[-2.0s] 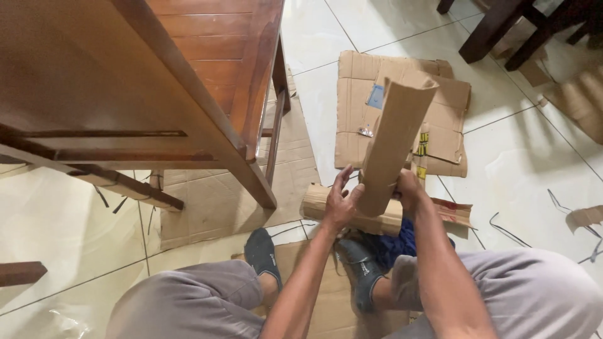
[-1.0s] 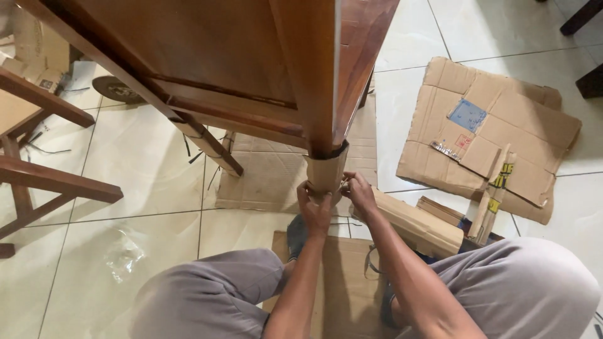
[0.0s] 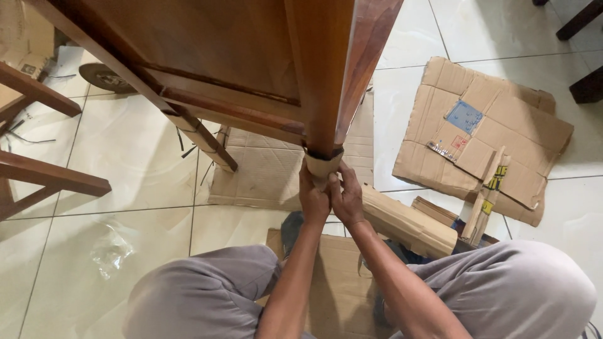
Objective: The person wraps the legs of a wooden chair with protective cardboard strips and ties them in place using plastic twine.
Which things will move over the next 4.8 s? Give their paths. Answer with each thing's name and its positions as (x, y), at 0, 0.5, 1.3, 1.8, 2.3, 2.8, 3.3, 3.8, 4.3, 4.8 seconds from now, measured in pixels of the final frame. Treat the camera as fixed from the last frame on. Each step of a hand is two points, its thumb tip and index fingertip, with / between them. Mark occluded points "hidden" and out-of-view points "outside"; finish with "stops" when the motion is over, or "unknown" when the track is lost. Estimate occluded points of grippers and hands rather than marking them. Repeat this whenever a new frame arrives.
curved brown cardboard strip: (322, 167) (322, 166) (322, 167) (320, 166) (316, 160) (316, 162) (320, 163) (316, 162) (319, 163) (310, 168)
rolled brown cardboard piece: (407, 221) (407, 221) (407, 221) (407, 221) (407, 221) (407, 221) (406, 226) (408, 232) (393, 250) (393, 250)
left hand: (336, 177)/(307, 156) (334, 172)/(310, 159) (326, 178)/(313, 162) (329, 182)/(307, 162) (325, 170)/(317, 155) (341, 165)/(327, 149) (347, 167)/(328, 152) (346, 169)/(326, 149) (336, 171)/(323, 151) (327, 170)/(299, 155)
right hand: (332, 176)/(335, 158) (326, 175)/(337, 153) (326, 170)/(344, 145) (324, 168)/(338, 142) (316, 167)/(319, 147) (320, 168)/(325, 158) (368, 223)/(368, 222) (357, 201)/(360, 197) (312, 177)/(314, 158) (298, 178)/(301, 164)

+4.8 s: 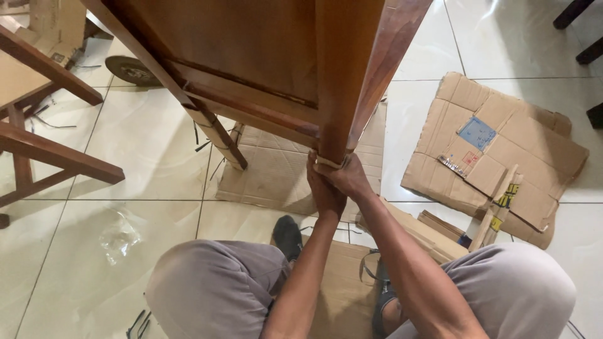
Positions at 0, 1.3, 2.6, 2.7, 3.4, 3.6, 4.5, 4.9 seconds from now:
curved brown cardboard strip: (328, 163) (285, 181) (285, 187) (283, 186) (282, 186) (279, 186) (278, 191) (276, 192)
glossy wooden chair: (283, 83) (304, 88) (328, 81) (326, 81) stops
left hand: (344, 166)/(318, 150) (303, 183)/(280, 174) (299, 194)/(284, 178) (298, 198)/(284, 181) (304, 201)/(265, 173) (302, 201)/(263, 174) (293, 209)/(269, 177) (281, 218)/(250, 182)
right hand: (316, 171)/(319, 158) (268, 192)/(277, 181) (373, 126)/(352, 129) (369, 128)/(349, 129) (327, 170)/(309, 175) (310, 179)/(303, 179) (281, 213)/(287, 182) (280, 209)/(291, 178)

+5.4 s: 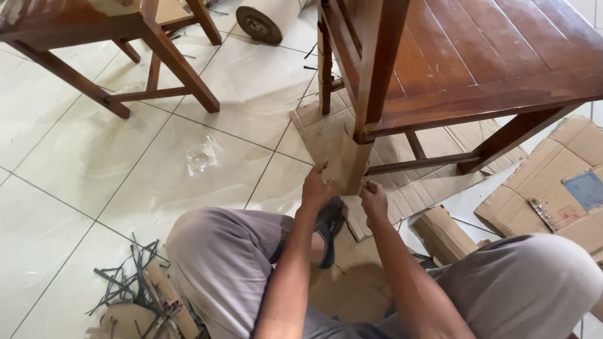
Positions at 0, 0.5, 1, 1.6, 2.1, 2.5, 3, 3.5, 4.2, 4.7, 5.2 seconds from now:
black plastic twine: hidden hidden hidden (182, 257) (186, 227) (238, 212) (244, 208) (252, 210) (281, 194) (377, 195) (390, 171)
left hand: (331, 181)/(328, 162) (284, 203)/(281, 190) (237, 238)/(234, 232) (205, 265)/(196, 266) (192, 239)/(191, 237) (234, 229)/(233, 225) (225, 231)/(222, 225) (238, 214)/(239, 214) (290, 212)/(294, 220) (341, 191)/(326, 169) (368, 160)/(355, 141)
right hand: (362, 191)/(369, 183) (310, 210)/(311, 204) (274, 233)/(274, 227) (274, 235)/(273, 230) (274, 233)/(272, 230) (246, 219)/(253, 214) (272, 192)/(276, 197) (272, 186)/(273, 191) (279, 199)/(279, 192) (376, 199)/(377, 201) (393, 173)/(398, 172)

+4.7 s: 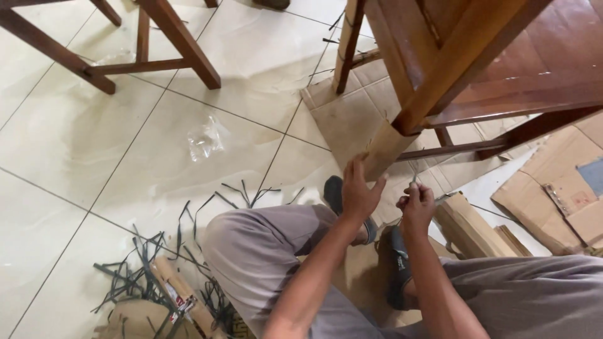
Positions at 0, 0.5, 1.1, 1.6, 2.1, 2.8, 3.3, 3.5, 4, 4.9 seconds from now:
curved brown cardboard strip: (384, 151) (392, 137) (392, 136) (390, 136) (393, 136) (399, 139) stops
black plastic twine: (415, 179) (437, 154) (412, 149) (385, 138) (385, 138) (401, 153) (404, 161) (403, 159) (402, 157) (394, 155)
left hand: (383, 176)/(367, 152) (410, 142)/(398, 121) (410, 141)/(403, 125) (393, 148)/(387, 116) (387, 113)/(390, 98) (390, 143)/(388, 148) (402, 158)/(398, 162) (401, 158)/(398, 160) (400, 159)/(400, 160) (398, 163)/(396, 169)
right hand: (414, 183)/(414, 185) (441, 157)/(445, 156) (409, 147)/(404, 126) (388, 142)/(402, 130) (386, 148)/(396, 130) (411, 156)/(416, 142) (403, 174)/(401, 172) (401, 176)/(399, 173) (411, 159)/(414, 157) (394, 153)/(399, 154)

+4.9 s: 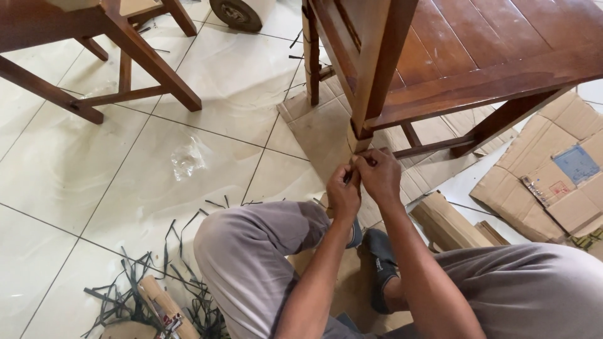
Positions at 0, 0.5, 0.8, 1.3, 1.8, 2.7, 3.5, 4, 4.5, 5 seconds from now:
black plastic twine: (354, 160) (354, 163) (355, 158) (355, 159) (357, 159) (356, 159) (357, 151) (356, 150) stops
left hand: (358, 167)/(357, 173) (351, 166)/(351, 164) (352, 160)/(352, 159) (347, 156)/(354, 160) (354, 157)/(354, 159) (354, 163)/(355, 163) (341, 165)/(347, 154) (348, 146)/(353, 147) (345, 155)/(348, 150) (349, 152)/(347, 144)
right hand: (354, 158)/(360, 159) (362, 161)/(361, 161) (359, 164)/(357, 158) (362, 161)/(362, 162) (362, 162)/(366, 158) (360, 163)/(360, 161) (374, 157)/(373, 152) (373, 158)/(369, 153) (373, 162)/(367, 161) (368, 157)/(361, 148)

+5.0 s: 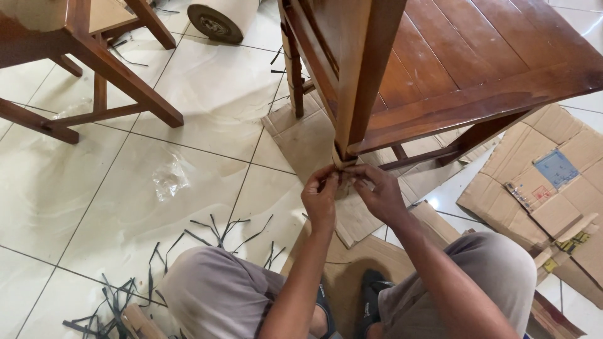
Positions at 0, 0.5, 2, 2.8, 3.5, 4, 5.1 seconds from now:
left hand: (336, 176)/(333, 168) (338, 173)/(334, 169) (336, 177)/(330, 173) (339, 179)/(337, 180) (335, 177)/(334, 175) stops
right hand: (355, 182)/(347, 174) (348, 179)/(344, 181) (347, 179)/(343, 178) (346, 180)/(345, 178) (349, 178)/(349, 177) (355, 176)/(356, 174) (350, 190)/(355, 187)

